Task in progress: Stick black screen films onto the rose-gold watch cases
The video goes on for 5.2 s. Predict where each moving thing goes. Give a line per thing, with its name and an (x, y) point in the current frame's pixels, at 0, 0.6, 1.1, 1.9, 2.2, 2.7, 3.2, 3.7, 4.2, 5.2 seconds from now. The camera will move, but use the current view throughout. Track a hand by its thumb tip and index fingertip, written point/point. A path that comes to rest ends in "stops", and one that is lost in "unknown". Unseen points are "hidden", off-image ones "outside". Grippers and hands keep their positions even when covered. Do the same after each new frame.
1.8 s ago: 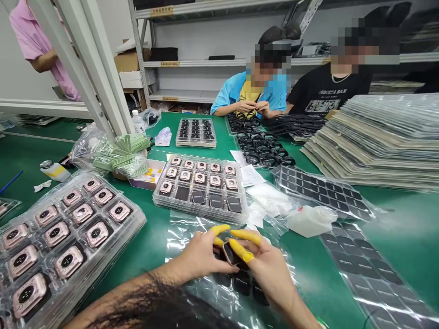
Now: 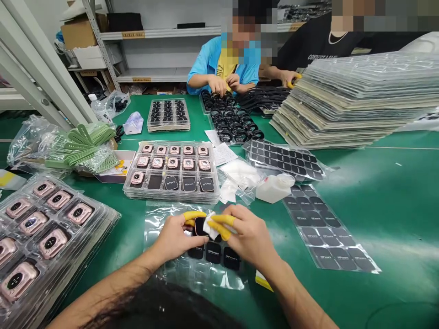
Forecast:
rose-gold watch case: (201, 226) (201, 225) (198, 219) (205, 232) (204, 231) (204, 231) (203, 229) (205, 231) (204, 231) (212, 229)
small white wipe: (211, 227) (241, 206) stops
clear sheet of black screen films: (213, 250) (215, 238) (219, 239) (217, 249) (217, 249) (217, 249) (213, 249) stops
black screen film: hidden hidden (245, 212) (206, 232) (206, 231) (205, 231) (204, 229) (205, 231) (205, 231) hidden
left hand: (206, 242)/(208, 218) (206, 236)/(203, 215) (207, 233)/(202, 212) (203, 243)/(209, 221) (203, 243)/(209, 221) (205, 243)/(209, 224) (204, 238)/(206, 222) (203, 241)/(207, 220) (204, 242)/(208, 221) (215, 251)/(213, 226)
right hand: (206, 222)/(200, 224) (216, 220)/(213, 213) (235, 217)/(235, 220) (203, 229)/(210, 228) (202, 227)/(210, 228) (201, 232)/(210, 215) (199, 226)/(209, 219) (201, 228)/(209, 227) (200, 228)/(208, 227) (207, 218)/(210, 217)

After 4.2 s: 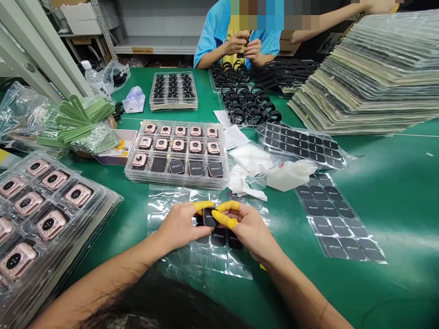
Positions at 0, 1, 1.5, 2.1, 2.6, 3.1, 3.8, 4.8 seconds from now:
rose-gold watch case: (210, 218) (218, 216) (154, 165) stops
rose-gold watch case: (140, 161) (140, 161) (140, 161) (168, 170) (208, 214) (205, 212) (206, 214) (202, 214)
small white wipe: (252, 192) (252, 192) (252, 192) (252, 192) (252, 192) (252, 192) (210, 214) (202, 212)
left hand: (209, 228)/(213, 207) (220, 237)/(218, 212) (209, 225)/(216, 222) (212, 228)/(218, 213) (219, 233)/(215, 205) (213, 228)/(210, 205) (214, 230)/(211, 206) (208, 225)/(210, 205)
right hand: (207, 215)/(214, 213) (215, 205)/(217, 204) (144, 156)/(146, 159) (150, 170)/(166, 172) (200, 211)/(207, 213) (244, 200)/(252, 199) (212, 212)/(203, 216) (211, 207)/(207, 211)

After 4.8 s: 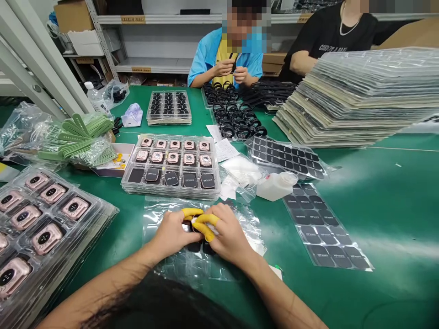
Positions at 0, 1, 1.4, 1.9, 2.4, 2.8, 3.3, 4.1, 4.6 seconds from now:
rose-gold watch case: (197, 225) (205, 232) (208, 237) (205, 241) (210, 242) (204, 226) (204, 228) (204, 229) (206, 233)
small white wipe: (197, 222) (229, 191) stops
clear sheet of black screen films: (208, 246) (218, 242) (221, 242) (222, 238) (219, 225) (221, 231) (215, 233) (215, 234) (196, 234)
black screen film: hidden hidden hidden (211, 221) (224, 219) (214, 228) (204, 229) (205, 229) (207, 233)
left hand: (203, 236)/(205, 215) (209, 239)/(213, 225) (206, 241)/(220, 233) (208, 248)/(226, 245) (217, 261)/(217, 230) (209, 240)/(208, 218) (205, 240)/(207, 216) (206, 241)/(209, 218) (210, 245)/(210, 223)
right hand: (205, 217)/(201, 221) (220, 217)/(212, 209) (221, 224)/(208, 211) (216, 215)/(213, 217) (224, 214)/(213, 210) (211, 220)/(215, 215) (199, 227)/(210, 223) (200, 224)/(209, 223) (198, 226)/(206, 210)

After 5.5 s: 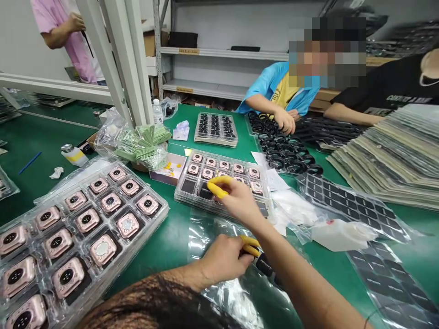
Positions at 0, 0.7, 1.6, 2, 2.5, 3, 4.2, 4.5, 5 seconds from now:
rose-gold watch case: (215, 189) (190, 183) stops
rose-gold watch case: (193, 169) (195, 170) (251, 246) (252, 246) (252, 248) (253, 249) (254, 250) (254, 251) (246, 236)
small white wipe: (289, 225) (289, 225) (289, 225) (289, 225) (289, 225) (284, 248) (284, 251) (300, 242) (315, 241)
clear sheet of black screen films: (263, 262) hidden hidden hidden (280, 268) (287, 282) (287, 282) (287, 282) (276, 251)
right hand: (204, 187)/(207, 189) (187, 168)/(196, 166) (251, 242)/(250, 237) (250, 242)/(251, 242) (274, 240)/(271, 243) (289, 251)/(287, 257) (262, 247)/(264, 257) (280, 238)/(275, 238) (290, 256)/(280, 238)

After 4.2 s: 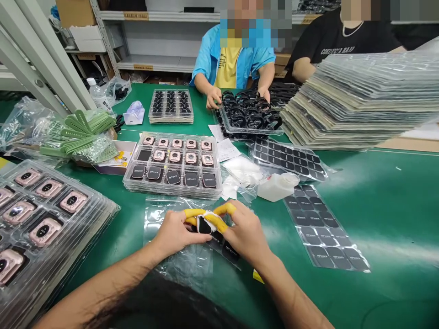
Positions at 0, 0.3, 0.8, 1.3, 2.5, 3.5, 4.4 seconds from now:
rose-gold watch case: (202, 222) (202, 223) (194, 211) (196, 217) (207, 230) stops
small white wipe: (210, 218) (225, 206) stops
clear sheet of black screen films: (224, 245) (224, 245) (216, 218) (218, 218) (218, 240) (218, 242) (197, 234)
black screen film: hidden hidden (225, 220) (229, 217) (208, 230) stops
right hand: (206, 218)/(210, 226) (223, 205)/(222, 205) (224, 220)/(225, 205) (225, 211)/(225, 206) (204, 227)/(212, 224) (203, 226)/(212, 225) (199, 233)/(206, 219)

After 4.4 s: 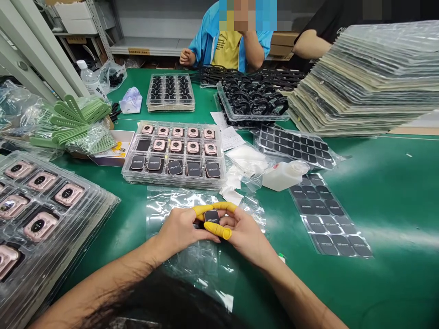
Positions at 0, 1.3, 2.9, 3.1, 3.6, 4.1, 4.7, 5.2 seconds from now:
rose-gold watch case: (211, 218) (141, 144) stops
rose-gold watch case: (159, 145) (162, 147) (204, 213) stops
small white wipe: (232, 196) (232, 196) (232, 196) (237, 195) (219, 210) (225, 204) (214, 206) (238, 190)
clear sheet of black screen films: (200, 224) (216, 228) (219, 226) stops
left hand: (217, 240)/(211, 217) (207, 222)/(216, 211) (211, 227)/(207, 205) (211, 228)/(207, 205) (211, 230)/(208, 207) (212, 227)/(206, 207) stops
right hand: (203, 224)/(210, 210) (160, 149)/(163, 149) (244, 200)/(249, 199) (239, 194)/(239, 194) (209, 210)/(206, 216) (214, 200)/(217, 207) (234, 209)/(215, 211) (256, 203)/(237, 199)

